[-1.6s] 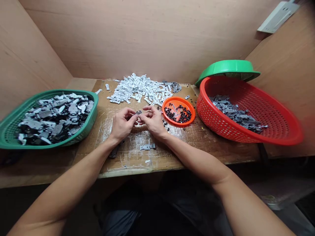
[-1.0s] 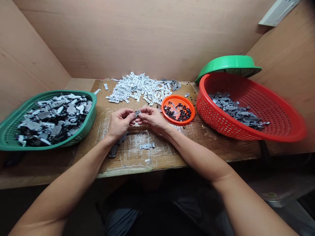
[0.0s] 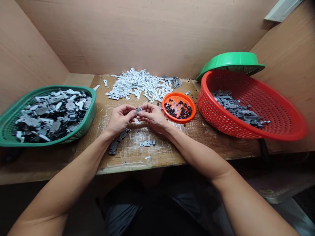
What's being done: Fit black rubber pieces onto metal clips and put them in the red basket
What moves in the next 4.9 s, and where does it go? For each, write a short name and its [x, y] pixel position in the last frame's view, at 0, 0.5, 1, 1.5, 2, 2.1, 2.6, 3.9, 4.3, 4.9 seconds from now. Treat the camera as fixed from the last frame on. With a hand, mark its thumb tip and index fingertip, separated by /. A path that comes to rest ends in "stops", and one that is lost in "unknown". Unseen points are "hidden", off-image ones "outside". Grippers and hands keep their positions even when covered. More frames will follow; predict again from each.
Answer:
left hand: [142, 113]/[136, 113] [138, 112]/[135, 113] [139, 112]/[135, 113] [137, 113]/[136, 114] [140, 116]/[139, 117] [141, 117]/[139, 118] [142, 119]/[138, 123] [145, 115]/[142, 105] [159, 110]/[150, 105] [141, 111]/[134, 111]
right hand: [132, 113]/[141, 110] [132, 113]/[140, 108] [131, 113]/[141, 108] [132, 112]/[141, 110] [131, 112]/[140, 115] [132, 112]/[140, 115] [136, 116]/[146, 120] [153, 113]/[154, 112] [143, 112]/[150, 109] [155, 116]/[151, 119]

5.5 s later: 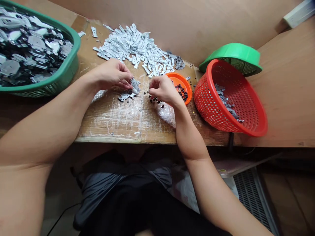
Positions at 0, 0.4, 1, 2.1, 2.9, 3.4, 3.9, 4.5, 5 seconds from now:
small black rubber piece: [148, 92] [145, 85] [143, 82] hidden hidden hidden hidden hidden hidden
left hand: [140, 79]/[129, 80] [143, 81]/[133, 82] [140, 78]/[132, 75] [132, 79]/[129, 74] [135, 82]/[129, 76] [135, 82]/[128, 78] [136, 82]/[131, 79] [139, 83]/[130, 81] [133, 80]/[130, 74]
right hand: [149, 95]/[147, 91] [138, 84]/[147, 83] [134, 76]/[147, 84] [149, 75]/[145, 74] [134, 81]/[134, 80] [138, 78]/[141, 78] [128, 81]/[135, 79] [129, 85]/[140, 74] [143, 67]/[141, 68]

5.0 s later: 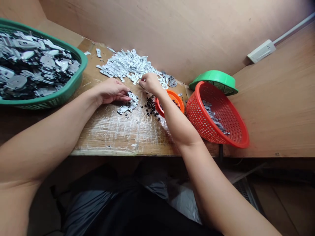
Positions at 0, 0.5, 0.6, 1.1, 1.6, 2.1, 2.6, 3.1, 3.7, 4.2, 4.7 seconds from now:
flat silver metal lever: hidden hidden [149, 91] [147, 92] [144, 96] [136, 90] [135, 94] stops
left hand: [133, 95]/[131, 90] [130, 90]/[128, 84] [130, 90]/[127, 84] [128, 89]/[127, 84] [130, 90]/[126, 84] [132, 92]/[129, 85] [132, 93]/[131, 88] [131, 92]/[130, 89] [134, 94]/[130, 88] [133, 93]/[127, 89] [135, 92]/[131, 92]
right hand: [142, 84]/[140, 85] [144, 86]/[146, 87] [151, 95]/[152, 96] [152, 92]/[147, 94] [147, 99]/[150, 97] [132, 91]/[144, 93] [129, 92]/[139, 93] [130, 92]/[141, 93] [133, 90]/[140, 91] [131, 89]/[141, 91] [127, 95]/[142, 100]

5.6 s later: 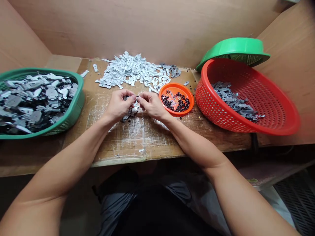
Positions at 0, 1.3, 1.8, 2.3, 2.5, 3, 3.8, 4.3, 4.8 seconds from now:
grey metal clip: hidden hidden [136, 102] [136, 102] [132, 100] [128, 96] [129, 102] [128, 102] [126, 101]
left hand: [141, 96]/[134, 100] [142, 101]/[140, 103] [90, 72]/[91, 70] [132, 109]/[134, 109] [132, 106]/[135, 98] [135, 100]/[130, 92] [138, 98]/[130, 92] [137, 97]/[129, 93] [134, 92]/[126, 94]
right hand: [132, 97]/[141, 104] [129, 97]/[144, 106] [144, 102]/[149, 103] [152, 107]/[150, 108] [156, 108]/[152, 111] [147, 102]/[145, 103] [130, 101]/[140, 102] [128, 97]/[141, 100] [136, 100]/[144, 100]

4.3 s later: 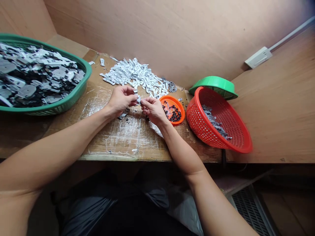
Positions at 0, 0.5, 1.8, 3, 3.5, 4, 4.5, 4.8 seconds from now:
grey metal clip: [138, 100] [136, 100] [141, 107] [134, 100] [132, 101] [132, 102] [133, 101] [133, 99]
left hand: [140, 99]/[134, 94] [138, 95]/[130, 94] [142, 102]/[137, 101] [134, 96]/[130, 94] [137, 98]/[131, 95] [139, 98]/[132, 95] [139, 99]/[128, 93] [137, 98]/[128, 92]
right hand: [134, 97]/[142, 103] [138, 102]/[145, 104] [134, 96]/[143, 101] [149, 95]/[147, 95] [137, 101]/[137, 102] [136, 101]/[137, 103] [131, 100]/[134, 100] [139, 101]/[138, 107]

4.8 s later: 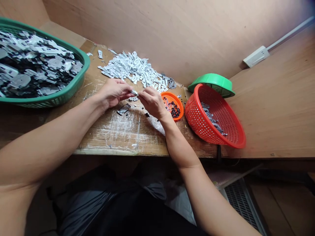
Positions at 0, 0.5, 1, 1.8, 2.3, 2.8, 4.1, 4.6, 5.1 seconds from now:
left hand: [136, 93]/[127, 86] [138, 98]/[139, 99] [138, 99]/[136, 102] unknown
right hand: [139, 97]/[138, 103] [129, 93]/[141, 99] [130, 90]/[141, 100] [154, 94]/[153, 96] [149, 96]/[145, 98] [149, 110]/[146, 112] [135, 101]/[141, 105] [133, 102]/[143, 105] [149, 114]/[148, 116]

